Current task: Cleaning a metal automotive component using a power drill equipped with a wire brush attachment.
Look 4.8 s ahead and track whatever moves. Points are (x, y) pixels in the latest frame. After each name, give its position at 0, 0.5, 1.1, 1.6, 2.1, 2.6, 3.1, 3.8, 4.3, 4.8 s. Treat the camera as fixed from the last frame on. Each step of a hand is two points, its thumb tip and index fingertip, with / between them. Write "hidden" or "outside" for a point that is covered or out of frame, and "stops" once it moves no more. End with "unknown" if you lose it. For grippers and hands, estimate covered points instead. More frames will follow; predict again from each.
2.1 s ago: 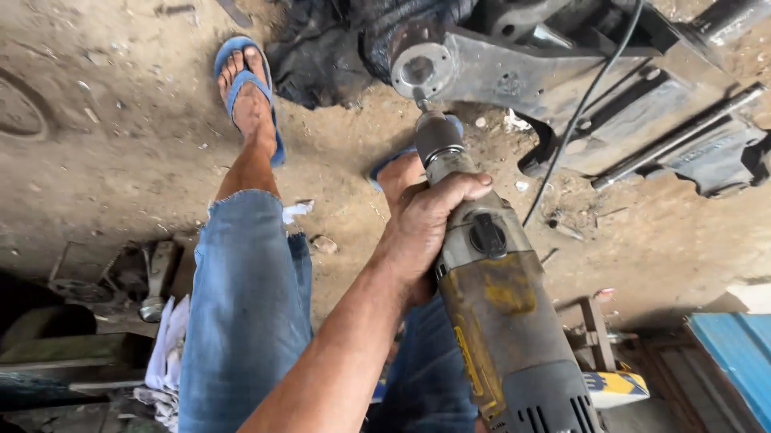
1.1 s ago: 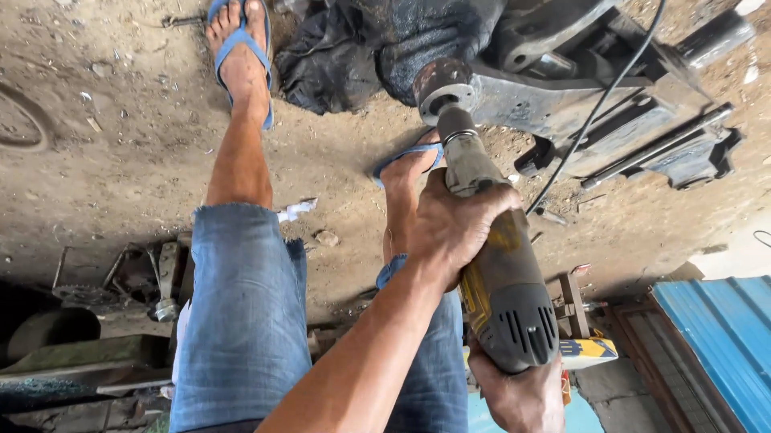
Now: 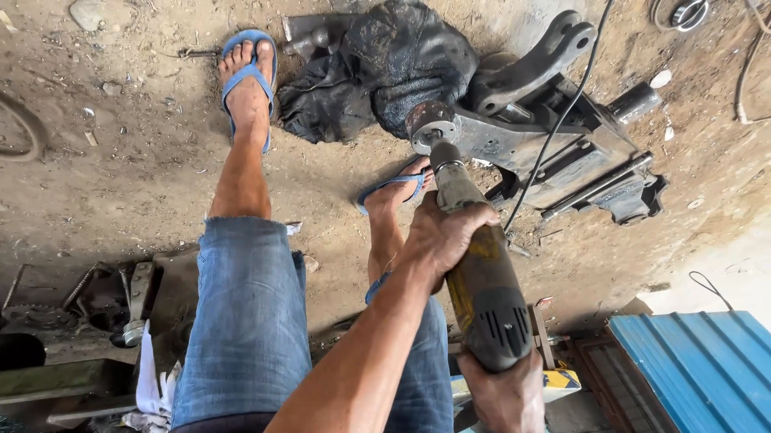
yellow and black power drill: (478, 259) (478, 252) (479, 254) (478, 261) (474, 256) (483, 258) (492, 265) (491, 258) (490, 262) (483, 257)
left hand: (494, 216)/(484, 205) (486, 212)/(478, 206) (493, 218)/(472, 209) (494, 225)/(484, 215) (493, 228)/(481, 220) (496, 227)/(484, 218) (502, 223)/(494, 218) (502, 219)/(491, 211) (501, 222)/(494, 218) (495, 219)/(484, 215)
right hand: (465, 350)/(494, 343) (469, 344)/(490, 356) (472, 342)/(507, 337) (486, 334)/(524, 322) (461, 337)/(494, 335) (470, 341)/(511, 347) (483, 345)/(529, 345) (484, 345)/(527, 342) (480, 345)/(519, 346) (472, 344)/(519, 339)

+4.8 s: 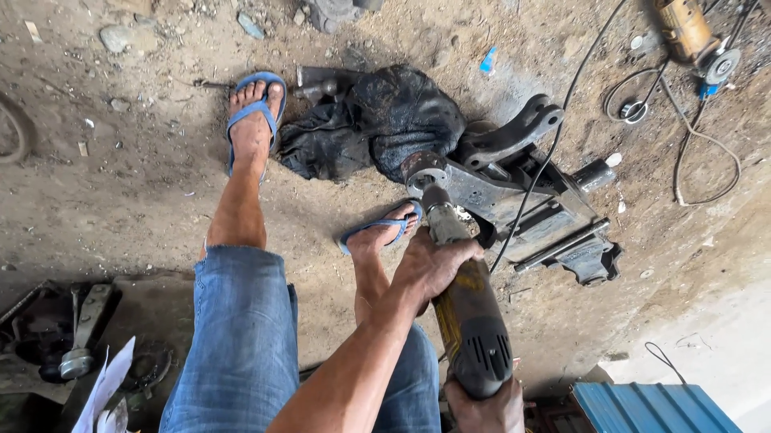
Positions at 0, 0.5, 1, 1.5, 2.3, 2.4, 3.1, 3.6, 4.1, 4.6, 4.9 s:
left hand: (479, 251)/(468, 249) (478, 249)/(467, 248) (477, 247)/(462, 245) (477, 249)/(462, 247) (474, 249)/(461, 251) (474, 250)/(462, 249) (473, 247)/(456, 248) (472, 249)/(453, 244) (469, 250)/(448, 244) stops
right hand: (449, 378)/(493, 376) (451, 371)/(492, 378) (449, 370)/(491, 371) (448, 369)/(479, 364) (447, 370)/(475, 372) (446, 369)/(479, 371) (449, 370)/(483, 368) (444, 370)/(468, 369) (443, 369)/(461, 371) stops

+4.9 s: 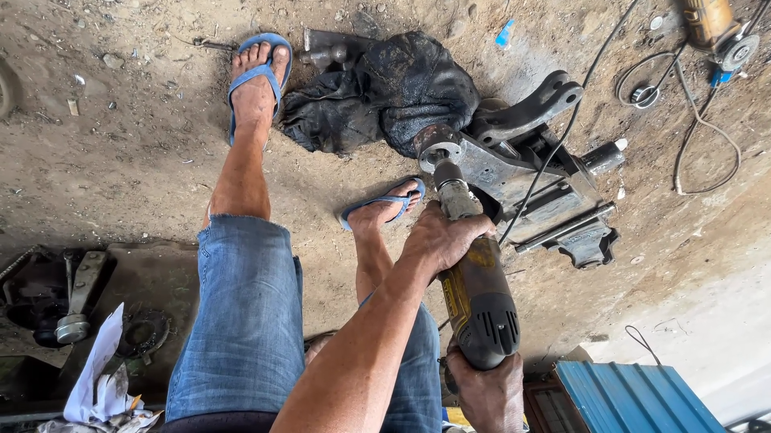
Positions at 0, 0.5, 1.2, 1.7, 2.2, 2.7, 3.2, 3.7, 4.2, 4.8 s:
yellow and black power drill: (471, 263) (472, 261) (473, 262) (472, 262) (475, 263) (487, 262) (486, 266) (485, 261) (484, 267) (475, 260)
left hand: (491, 223)/(461, 222) (491, 225)/(459, 215) (492, 223)/(460, 217) (493, 224)/(457, 219) (497, 229)/(458, 224) (505, 223)/(481, 224) (503, 222)/(484, 217) (503, 224)/(491, 224) (502, 229)/(494, 229) (495, 223)/(470, 219)
right hand: (452, 345)/(471, 341) (455, 343)/(468, 340) (453, 341)/(469, 335) (453, 342)/(469, 334) (447, 343)/(464, 328) (471, 345)/(492, 342) (472, 347)/(501, 336) (471, 346)/(504, 334) (463, 340)/(486, 335) (457, 344)/(474, 343)

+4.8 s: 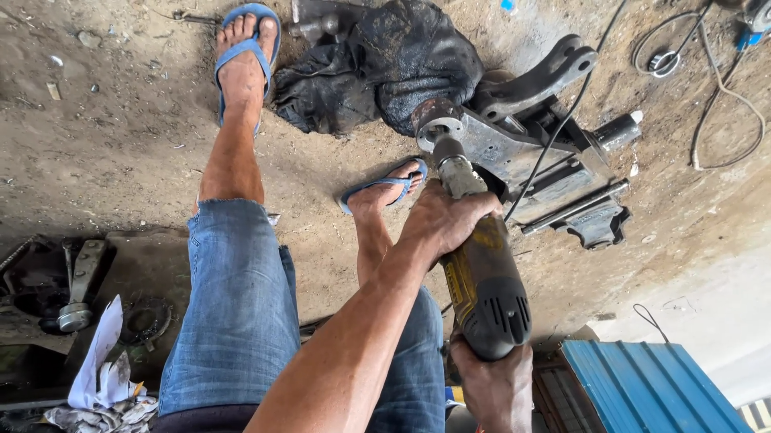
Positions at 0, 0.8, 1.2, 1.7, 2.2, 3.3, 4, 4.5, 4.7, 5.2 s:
left hand: (497, 204)/(471, 200) (497, 198)/(478, 208) (501, 198)/(448, 198) (490, 202)/(473, 207) (487, 198)/(468, 202) (490, 199)/(474, 207) (491, 197)/(472, 206) (491, 200)/(465, 205) (493, 198)/(472, 208) (502, 201)/(442, 197)
right hand: (457, 333)/(475, 331) (450, 324)/(464, 341) (446, 324)/(454, 327) (441, 326)/(467, 325) (443, 323)/(454, 335) (443, 321)/(451, 326) (440, 323)/(448, 326) (437, 322)/(444, 319) (442, 326)/(447, 324) (443, 332)/(451, 323)

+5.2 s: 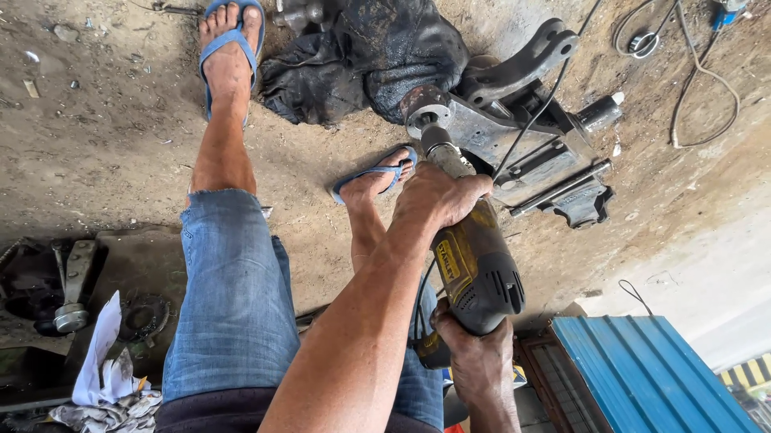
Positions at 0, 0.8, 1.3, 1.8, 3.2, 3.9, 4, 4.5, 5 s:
left hand: (490, 187)/(433, 185) (483, 187)/(475, 195) (484, 188)/(475, 194) (483, 190)/(471, 194) (490, 192)/(472, 195) (488, 192)/(477, 193) (488, 189)/(479, 191) (485, 189)/(481, 196) (485, 192)/(479, 199)
right hand: (438, 312)/(445, 304) (445, 323)/(464, 335) (458, 319)/(472, 315) (454, 315)/(476, 298) (448, 317)/(477, 302) (466, 322)/(501, 300) (471, 323)/(511, 298) (463, 319)/(512, 293) (457, 317)/(511, 292)

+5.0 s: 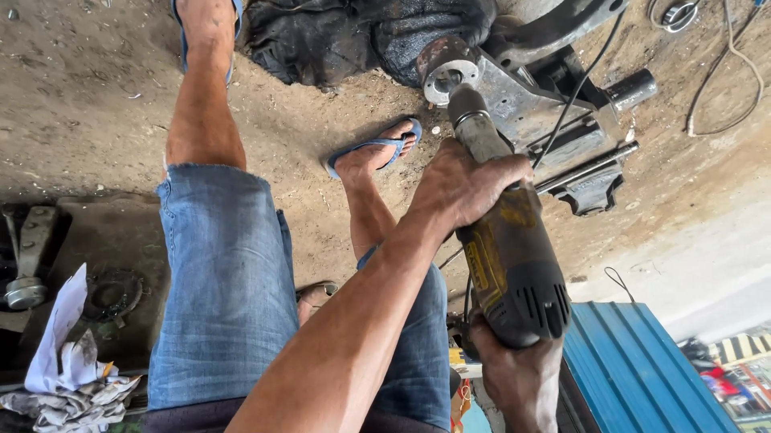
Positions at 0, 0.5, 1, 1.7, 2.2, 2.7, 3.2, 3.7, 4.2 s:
yellow and black power drill: (506, 215) (502, 218) (500, 209) (495, 206) (487, 199) stops
left hand: (530, 170)/(515, 178) (525, 175)/(513, 179) (524, 171)/(511, 178) (520, 159)/(504, 170) (517, 150)/(499, 166) (507, 154)/(493, 165) (513, 153)/(493, 167) (511, 151)/(497, 163) (518, 150)/(498, 164)
right hand: (478, 318)/(539, 290) (468, 313)/(496, 285) (465, 312)/(485, 287) (460, 306)/(496, 281) (454, 299)/(469, 287) (442, 297)/(459, 283) (448, 296)/(461, 290) (448, 296)/(460, 290) (453, 298)/(471, 278)

